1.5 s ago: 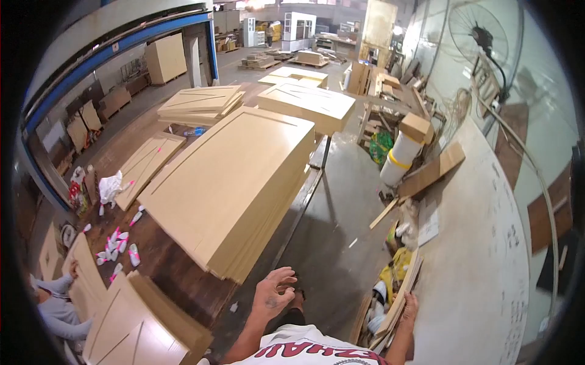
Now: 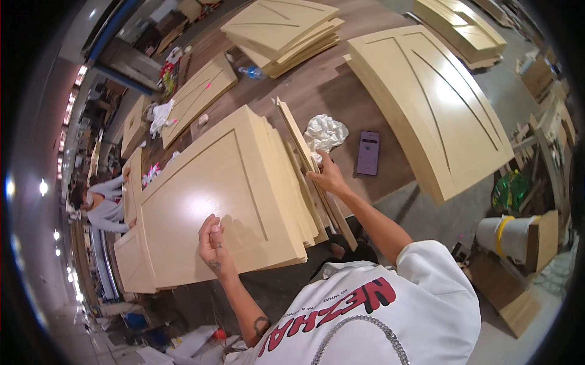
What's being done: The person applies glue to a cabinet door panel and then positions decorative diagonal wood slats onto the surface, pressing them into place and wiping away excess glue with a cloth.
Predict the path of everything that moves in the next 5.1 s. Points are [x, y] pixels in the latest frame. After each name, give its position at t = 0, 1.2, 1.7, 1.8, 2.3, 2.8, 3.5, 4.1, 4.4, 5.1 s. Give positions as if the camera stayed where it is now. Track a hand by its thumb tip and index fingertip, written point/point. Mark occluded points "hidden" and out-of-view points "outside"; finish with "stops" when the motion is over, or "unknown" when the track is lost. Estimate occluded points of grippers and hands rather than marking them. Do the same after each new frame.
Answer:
bundle of thin wood slats: [311, 169] [310, 155] hidden hidden hidden hidden hidden hidden hidden hidden
crumpled white cloth: [325, 132] [325, 132] [325, 88] [332, 85] [108, 183] stops
left hand: [213, 226]/[216, 219] [216, 227]/[222, 221] [175, 291]/[183, 279] [165, 291]/[171, 283] [154, 295]/[162, 290] [157, 266]/[160, 264] [199, 231]/[193, 224] [195, 214]/[188, 206] [192, 184]/[189, 177] [183, 181]/[184, 176]
right hand: [309, 174]/[319, 150] [313, 165]/[318, 141] [350, 85]/[352, 82] [347, 82]/[350, 83] [342, 89]/[351, 98] [195, 172]/[207, 170] [199, 235]/[199, 220] [201, 238]/[201, 229] [210, 242]/[212, 235] [205, 249]/[207, 238]

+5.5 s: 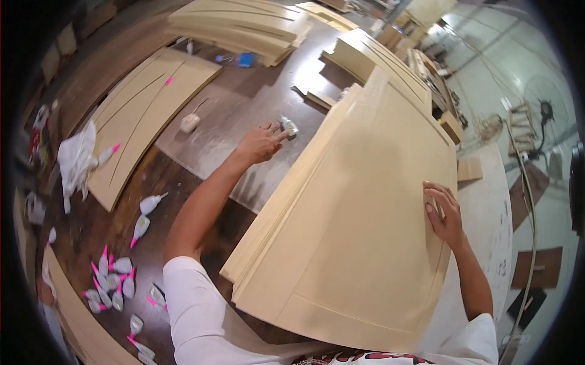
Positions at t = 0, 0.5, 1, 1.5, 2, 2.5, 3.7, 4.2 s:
small white glue bottle: [289, 127] [288, 125] [258, 129] [492, 138] [532, 195] [550, 170] [437, 117] [445, 107]
left hand: [279, 145]/[285, 132] [294, 146]/[297, 132] [254, 149]/[261, 142] [469, 146]/[484, 140] [532, 194]/[538, 190] [484, 188]/[473, 183] [425, 192]/[419, 174] [422, 165]/[421, 161]
right hand: [431, 204]/[430, 191] [431, 209]/[429, 193] [426, 203]/[425, 189] [455, 181]/[445, 157] [534, 196]/[531, 179] [556, 179]/[549, 165] [438, 115]/[432, 115] [449, 108]/[441, 103]

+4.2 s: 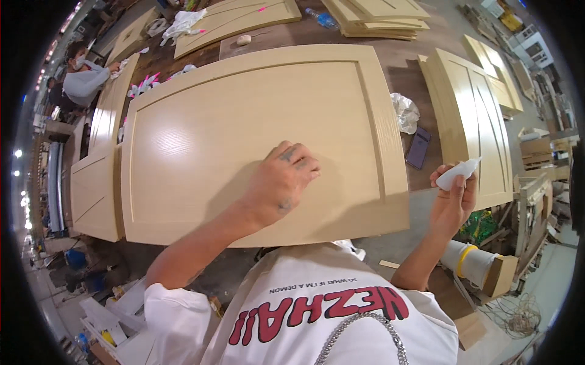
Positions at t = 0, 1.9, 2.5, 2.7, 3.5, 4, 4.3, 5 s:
small white glue bottle: [457, 174] [418, 168] [442, 151] [474, 115] [157, 149] [149, 149] [148, 152] [159, 145]
plain framed cabinet door panel: [256, 146] [265, 148] [268, 167] [272, 166] [225, 155] [220, 154] [221, 154] [229, 150]
left hand: [311, 178]/[313, 171] [125, 182]/[128, 181] [125, 142]/[124, 143] [133, 138]/[133, 138] [131, 139]/[140, 130] [130, 134]/[141, 127] [130, 134]/[142, 128] [131, 131]/[142, 121]
right hand: [461, 179]/[457, 165] [417, 172]/[421, 165] [441, 158]/[440, 147] [468, 121]/[467, 108] [160, 155]/[159, 146] [154, 154]/[149, 146] [155, 155]/[147, 149] [159, 152]/[164, 142]

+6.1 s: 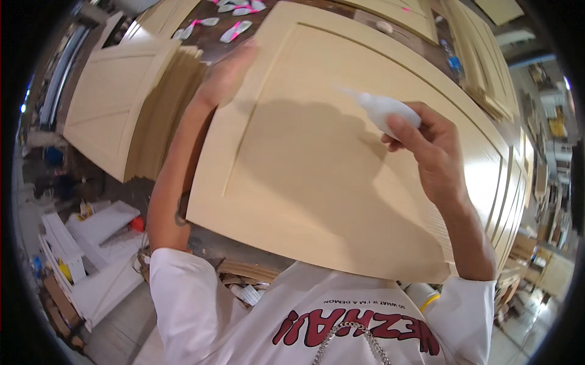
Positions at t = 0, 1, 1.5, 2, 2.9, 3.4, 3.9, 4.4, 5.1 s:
small white glue bottle: [386, 111] [501, 184] [503, 182] [504, 181] [476, 274] [468, 281] [470, 280] [472, 278] [453, 209]
plain framed cabinet door panel: [361, 151] [381, 167] [382, 167] [375, 163] [388, 169] [372, 160] [364, 149] [396, 148] [396, 148]
left hand: [245, 58]/[253, 45] [200, 55]/[227, 58] [205, 54]/[233, 57] [194, 55]/[218, 55] [209, 52]/[241, 58] [189, 47]/[207, 50] [184, 46]/[195, 47] [153, 36]/[151, 25] [311, 313]/[267, 277]
right hand: [393, 119]/[385, 116] [494, 188]/[497, 186] [498, 188]/[500, 187] [499, 185]/[501, 185] [464, 281]/[473, 276] [453, 290]/[466, 284] [455, 287]/[468, 282] [459, 282]/[471, 279] [448, 213]/[449, 206]

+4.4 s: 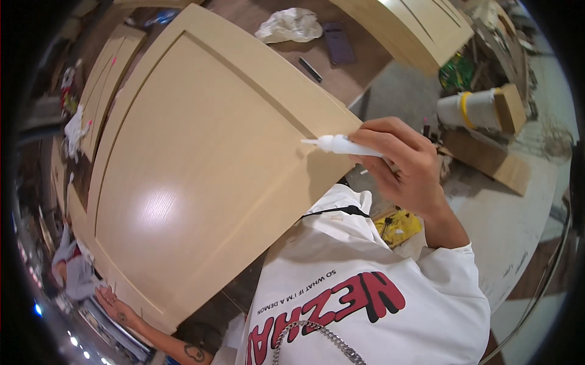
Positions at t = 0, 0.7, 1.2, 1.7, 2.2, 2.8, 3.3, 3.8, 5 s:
bundle of thin wood slats: hidden [282, 78] [282, 78] [282, 78] [282, 78] [282, 78] [285, 75] [284, 74] [279, 61]
small white glue bottle: [347, 146] [315, 65] [279, 52] [285, 46] stops
left hand: [103, 292]/[98, 288] [209, 337]/[192, 329] [240, 340]/[225, 335] [245, 335]/[230, 329] [240, 343]/[225, 334] [245, 335]/[228, 328] [240, 329]/[220, 316] [383, 158]/[367, 144] [218, 305]/[221, 240]
right hand: [364, 153]/[358, 140] [315, 75]/[311, 69] [281, 59]/[280, 51] [345, 79]/[343, 68] [341, 67]/[340, 56] [315, 96]/[315, 76] [312, 102]/[309, 80] [315, 94]/[308, 80] [414, 37]/[360, 27]

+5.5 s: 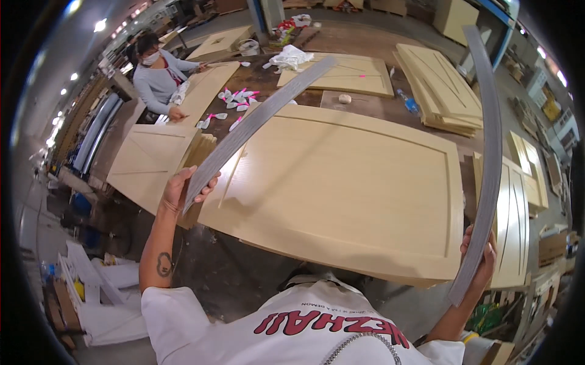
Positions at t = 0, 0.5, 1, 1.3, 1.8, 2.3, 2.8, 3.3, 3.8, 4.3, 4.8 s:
plain framed cabinet door panel: [338, 187] [338, 187] [338, 187] [338, 187] [338, 187] [352, 194] [351, 195] [353, 190] [350, 194] [340, 196] [342, 199]
wood slat with beige face and gray back: [492, 160] [455, 150] [363, 125] [358, 182] [403, 216] [362, 216] [366, 220] [366, 219] [364, 224] [354, 219] [326, 203]
gray-backed wood slat with pointed tip: [249, 125] [258, 135] [254, 131] [310, 116] stops
left hand: [191, 165]/[216, 176] [192, 152]/[209, 164] [184, 147]/[184, 160] [266, 174]/[272, 146] [369, 222]/[386, 196] [337, 211]/[353, 183] [343, 226]/[370, 202] [347, 225]/[371, 203] [346, 231]/[369, 210] [354, 237]/[367, 216] [291, 201]/[287, 164]
right hand: [490, 242]/[476, 223] [460, 249]/[448, 221] [410, 233]/[418, 203] [386, 221]/[387, 193] [422, 243]/[428, 220] [458, 245]/[463, 231] [461, 243]/[458, 230] [461, 241]/[458, 230] [456, 240]/[455, 228] [435, 253]/[456, 228] [450, 251]/[467, 229]

